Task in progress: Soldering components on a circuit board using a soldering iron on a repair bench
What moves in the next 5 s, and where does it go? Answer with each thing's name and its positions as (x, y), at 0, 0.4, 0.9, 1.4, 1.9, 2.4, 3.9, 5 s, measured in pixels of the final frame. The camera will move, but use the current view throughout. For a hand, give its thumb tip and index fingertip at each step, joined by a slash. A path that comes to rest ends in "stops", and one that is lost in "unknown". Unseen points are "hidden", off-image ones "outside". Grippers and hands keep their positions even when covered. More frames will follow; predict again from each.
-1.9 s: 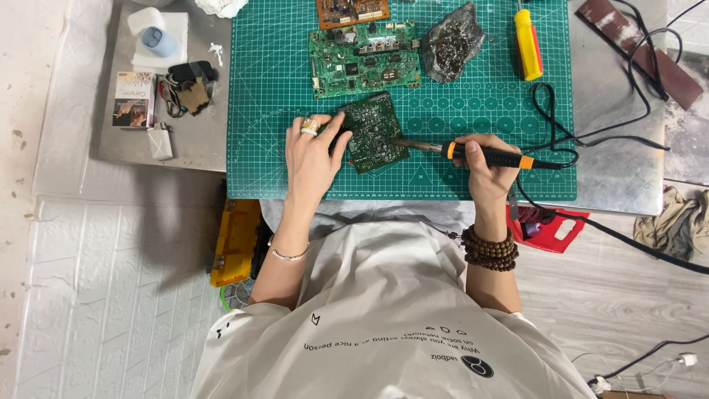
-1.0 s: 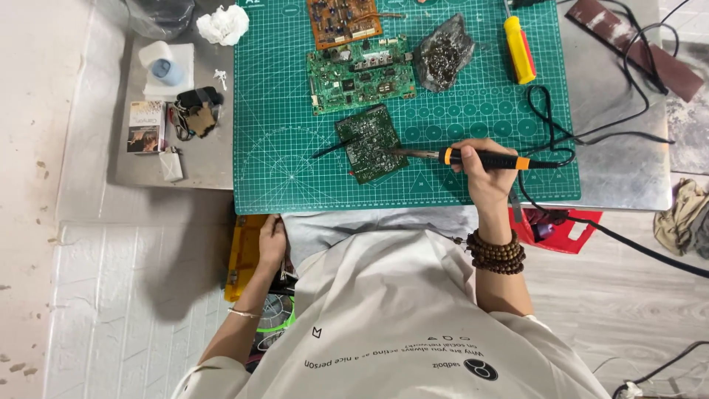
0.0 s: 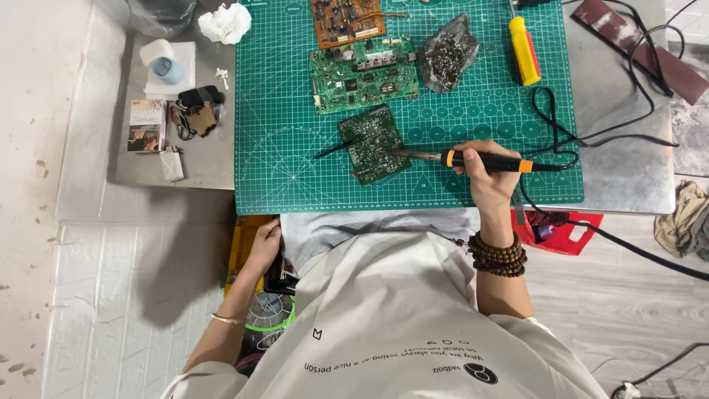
left hand: (282, 227)/(293, 217) (275, 218)/(283, 214) (281, 221)/(281, 214) (278, 213)/(273, 207) (281, 217)/(272, 214) (311, 248)/(308, 253) (345, 145)/(345, 146) (349, 146)/(348, 148)

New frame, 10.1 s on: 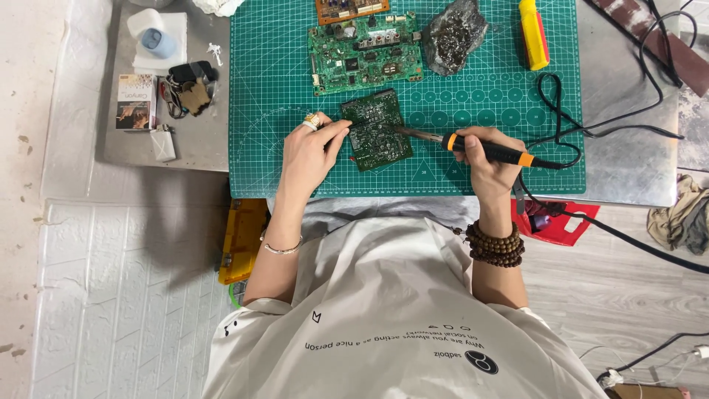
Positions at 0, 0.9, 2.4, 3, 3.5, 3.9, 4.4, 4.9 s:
left hand: (345, 130)/(351, 127) (368, 124)/(370, 122) (381, 189)/(370, 165) (334, 160)/(345, 143) (337, 149)/(339, 144) (346, 157)/(345, 146) (344, 157)/(350, 148) (338, 148)/(341, 142)

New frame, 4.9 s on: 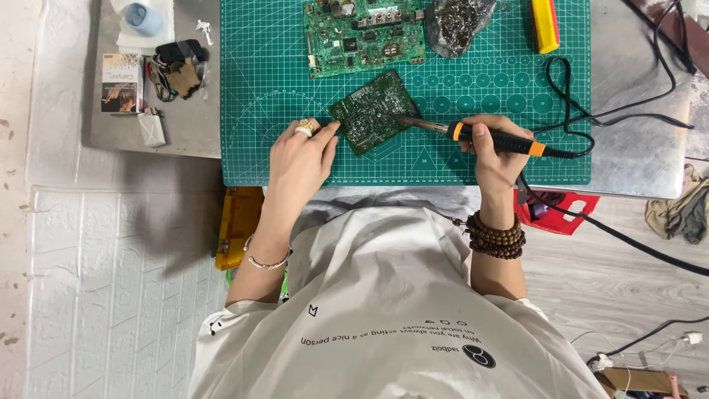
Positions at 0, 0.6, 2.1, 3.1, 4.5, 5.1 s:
left hand: (335, 136)/(339, 129) (360, 136)/(366, 126) (359, 135)/(365, 125) (358, 133)/(365, 122) (354, 131)/(360, 120) (354, 131)/(360, 119)

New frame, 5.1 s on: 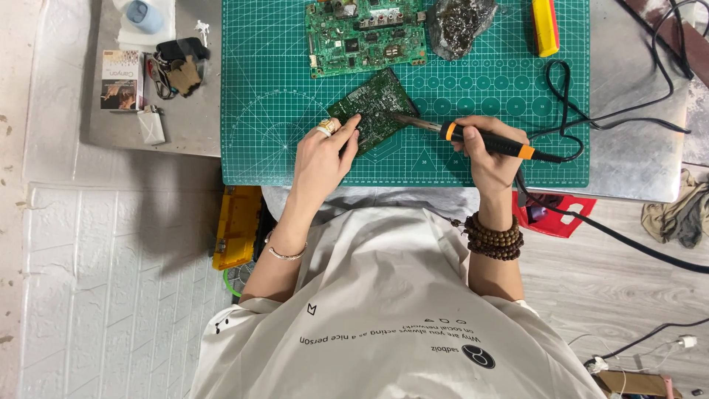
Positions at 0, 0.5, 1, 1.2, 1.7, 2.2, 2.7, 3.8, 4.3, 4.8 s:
left hand: (355, 131)/(362, 120) (356, 133)/(361, 122) (356, 133)/(362, 122) (356, 133)/(362, 122) (356, 130)/(363, 119) (355, 131)/(363, 120) (356, 131)/(364, 120) (358, 133)/(364, 122) (358, 136)/(365, 127) (359, 142)/(365, 134)

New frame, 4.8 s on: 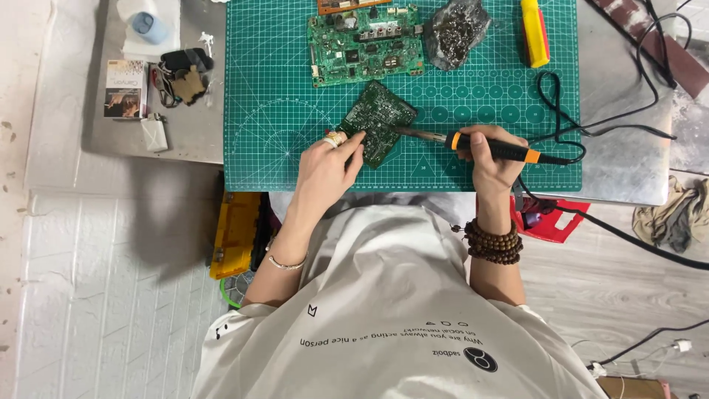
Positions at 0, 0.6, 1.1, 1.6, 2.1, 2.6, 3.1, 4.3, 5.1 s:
small dark green circuit board: (376, 123) (381, 123) (389, 125) stops
left hand: (359, 148)/(364, 141) (339, 137)/(340, 129) (355, 127)/(360, 121) (359, 131)/(363, 129) (356, 127)/(361, 120) (358, 130)/(363, 123) (361, 130)/(366, 124) (364, 131)/(369, 126) (366, 132)/(370, 128)

